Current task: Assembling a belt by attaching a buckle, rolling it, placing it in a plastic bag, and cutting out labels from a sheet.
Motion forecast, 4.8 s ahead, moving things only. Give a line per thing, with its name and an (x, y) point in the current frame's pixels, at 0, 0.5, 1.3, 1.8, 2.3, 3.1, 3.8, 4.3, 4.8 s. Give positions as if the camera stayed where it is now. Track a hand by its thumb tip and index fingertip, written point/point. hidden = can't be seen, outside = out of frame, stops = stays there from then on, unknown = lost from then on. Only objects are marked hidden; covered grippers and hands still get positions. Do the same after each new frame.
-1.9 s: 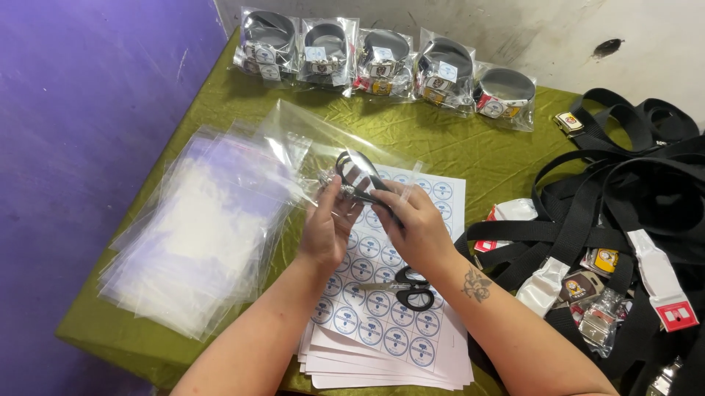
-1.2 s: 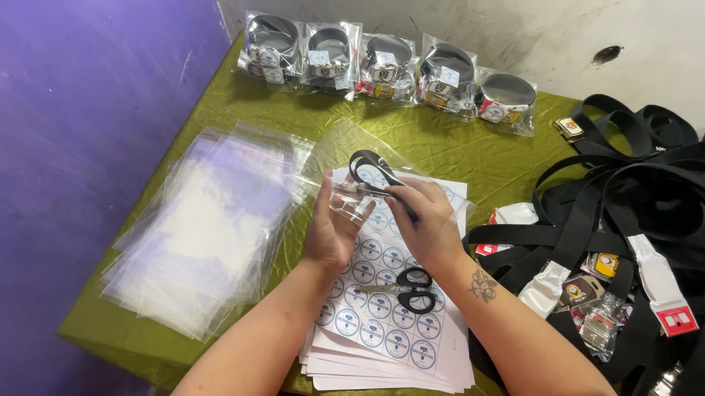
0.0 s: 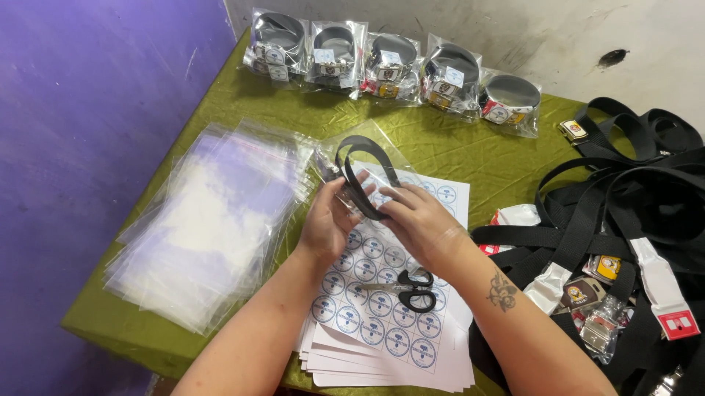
coiled black belt with metal buckle: (366, 177) (378, 185) (379, 190) (381, 193) (377, 192) (375, 191) (361, 190) (368, 177) (360, 163)
clear plastic bag: (380, 185) (397, 189) (402, 194) (404, 197) (400, 196) (399, 197) (390, 191) (409, 161) (396, 154)
left hand: (342, 178)/(350, 173) (335, 186)/(332, 172) (386, 228)/(362, 171) (385, 219)/(365, 174) (338, 169)/(341, 155) (337, 172)/(346, 165) (323, 169)/(325, 157) (316, 161)/(320, 154) (310, 157)/(311, 146)
right hand: (381, 220)/(382, 211) (415, 205)/(412, 183) (420, 200)/(414, 187) (416, 206)/(415, 191) (413, 204)/(417, 189) (412, 206)/(411, 187) (408, 191)/(389, 172) (434, 129)/(399, 131) (433, 109)/(407, 128)

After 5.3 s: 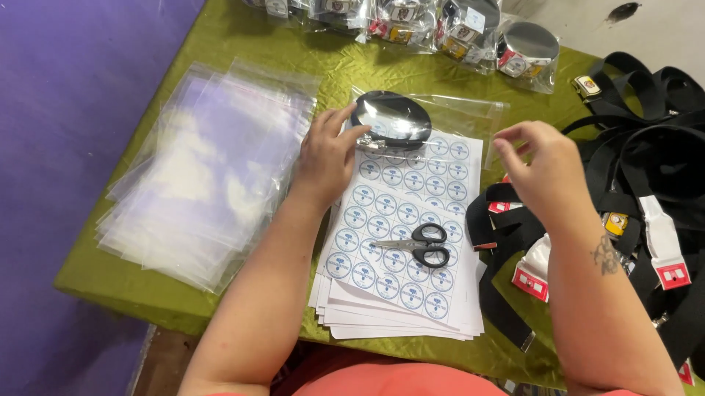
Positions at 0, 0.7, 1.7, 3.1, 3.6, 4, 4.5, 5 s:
coiled black belt with metal buckle: (390, 122) (427, 132) (427, 132) (427, 132) (427, 132) (427, 132) (427, 132) hidden
black-handled scissors: (416, 245) (442, 210) (502, 170) (518, 175) (539, 172) (541, 174) (537, 181) (469, 225)
sheet of round blue labels: (392, 253) (392, 253) (403, 245) (434, 132) (463, 139) (449, 138) (452, 136) (374, 81)
left hand: (351, 146)/(367, 130) (379, 219)/(363, 170) (402, 190)/(407, 178) (373, 127)/(362, 123) (421, 169)/(422, 153) (417, 171)/(416, 175) (432, 167)/(426, 190) (361, 111)/(335, 122)
right hand: (498, 145)/(498, 141) (455, 228)/(452, 208) (491, 185)/(497, 169) (489, 186)/(481, 176) (502, 185)/(511, 174) (498, 187)/(511, 177) (487, 183)/(524, 172) (456, 257)/(439, 216)

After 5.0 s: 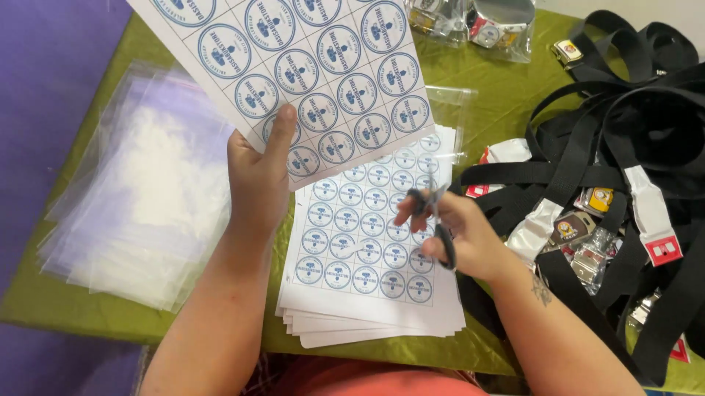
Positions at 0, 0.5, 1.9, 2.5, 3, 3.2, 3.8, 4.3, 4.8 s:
black-handled scissors: (434, 215) (414, 210) (414, 208) stops
sheet of round blue labels: (308, 66) (330, 85) (355, 104) (355, 104) (352, 102) (352, 102) (351, 100) (351, 98) (349, 94)
left hand: (292, 101)/(274, 116) (321, 106)/(294, 122) (329, 124)/(341, 127) (328, 122)/(340, 135) (326, 121)/(339, 119) (326, 121)/(339, 128) (326, 121)/(336, 111) (326, 122)/(334, 114) (325, 121)/(333, 107)
right hand: (417, 253)/(402, 208) (400, 243)/(385, 214) (408, 226)/(389, 217) (403, 226)/(391, 220) (401, 228)/(397, 223) (397, 229)/(398, 224) (395, 230)/(398, 229) (396, 226)/(401, 226) (396, 224)/(405, 226)

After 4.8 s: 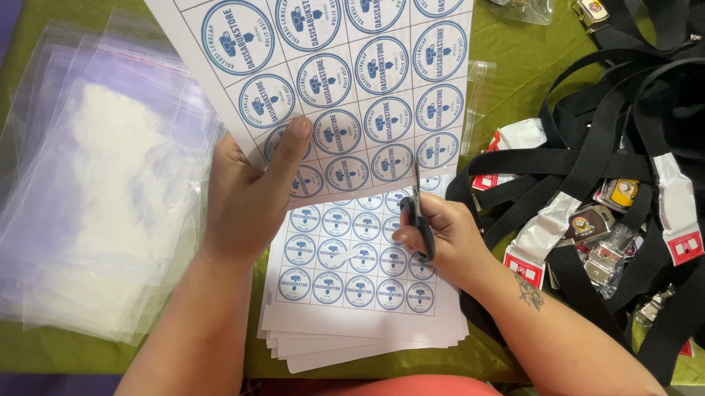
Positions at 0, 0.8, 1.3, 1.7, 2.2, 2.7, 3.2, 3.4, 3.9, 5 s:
black-handled scissors: (416, 207) (418, 208) (419, 208) (420, 210) (421, 210) (424, 214) (425, 215) (425, 214) (427, 220) (430, 225)
sheet of round blue labels: (336, 82) (337, 75) (341, 74) (346, 75) (346, 74) (354, 72) (364, 76) (362, 76) (370, 79) (372, 82)
left hand: (303, 123)/(315, 98) (325, 136)/(321, 112) (326, 140)/(322, 111) (332, 145)/(329, 117) (335, 148)/(329, 118) (340, 154)/(333, 114) (343, 153)/(336, 121) (344, 152)/(337, 122) (348, 152)/(341, 131) (363, 153)/(353, 143)

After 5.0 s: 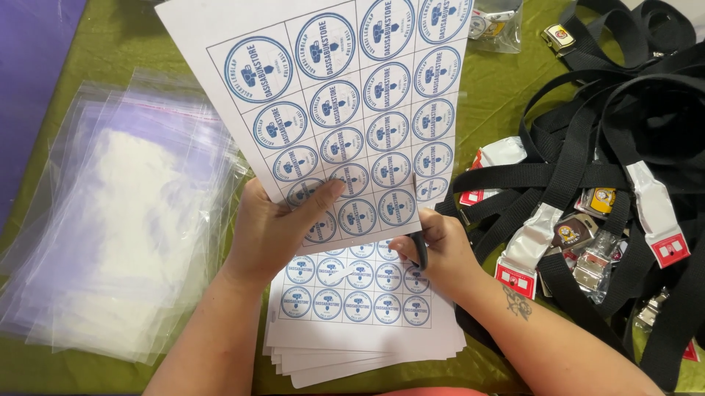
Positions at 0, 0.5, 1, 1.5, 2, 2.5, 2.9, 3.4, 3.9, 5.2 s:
black-handled scissors: (419, 240) (421, 244) (422, 250) (422, 251) (423, 255) (424, 259) (425, 258) (427, 183) (429, 183) hidden
sheet of round blue labels: (348, 117) (357, 120) (364, 126) (363, 126) (369, 130) (373, 135) (372, 134) (376, 138) (383, 142) (385, 150)
left hand: (344, 177)/(337, 169) (347, 182)/(342, 174) (353, 186)/(348, 177) (355, 188)/(350, 178) (361, 192)/(355, 181) (360, 196)/(355, 183) (359, 198)/(354, 182) (361, 198)/(357, 185) (366, 204)/(363, 189) (372, 211)/(370, 191)
right hand: (387, 243)/(403, 250) (387, 244)/(400, 244) (390, 242)/(403, 242) (388, 240)/(400, 246) (390, 238)/(401, 234) (384, 231)/(396, 228) (386, 228)/(396, 228) (383, 226)/(392, 227) (391, 227)/(397, 230) (391, 221)/(395, 223)

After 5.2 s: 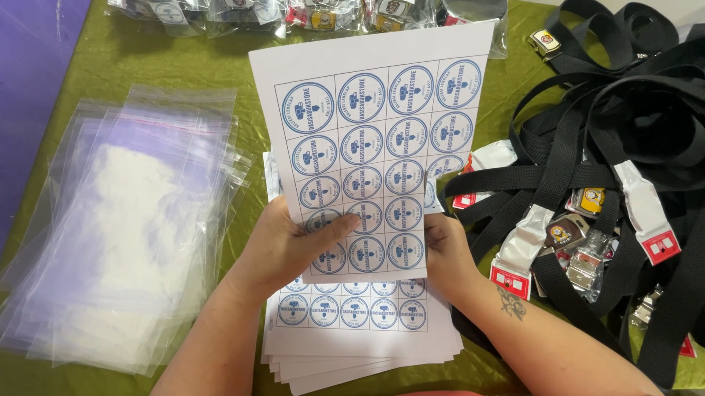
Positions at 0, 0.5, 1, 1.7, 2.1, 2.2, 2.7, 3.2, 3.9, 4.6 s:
black-handled scissors: hidden hidden hidden (433, 181) (436, 179) (436, 179) (428, 221) (421, 262) (421, 272) (419, 272)
sheet of round blue labels: (374, 157) (380, 163) (385, 167) (386, 173) (390, 177) (392, 178) (384, 176) (345, 226) (323, 243) (318, 239)
left hand: (364, 216)/(362, 197) (367, 221)/(365, 202) (372, 224)/(371, 207) (369, 230)/(368, 214) (369, 231)/(371, 217) (371, 232)/(373, 216) (343, 229)/(316, 134) (329, 162)/(320, 112) (320, 187)/(286, 192) (322, 193)/(290, 200)
right hand: (384, 226)/(388, 228) (387, 227)/(390, 232) (388, 225)/(388, 226) (388, 223)/(390, 226) (394, 223)/(393, 224) (395, 222)/(394, 224) (404, 239)/(402, 243) (393, 270)/(399, 274) (388, 279)/(406, 285) (390, 270)/(426, 272)

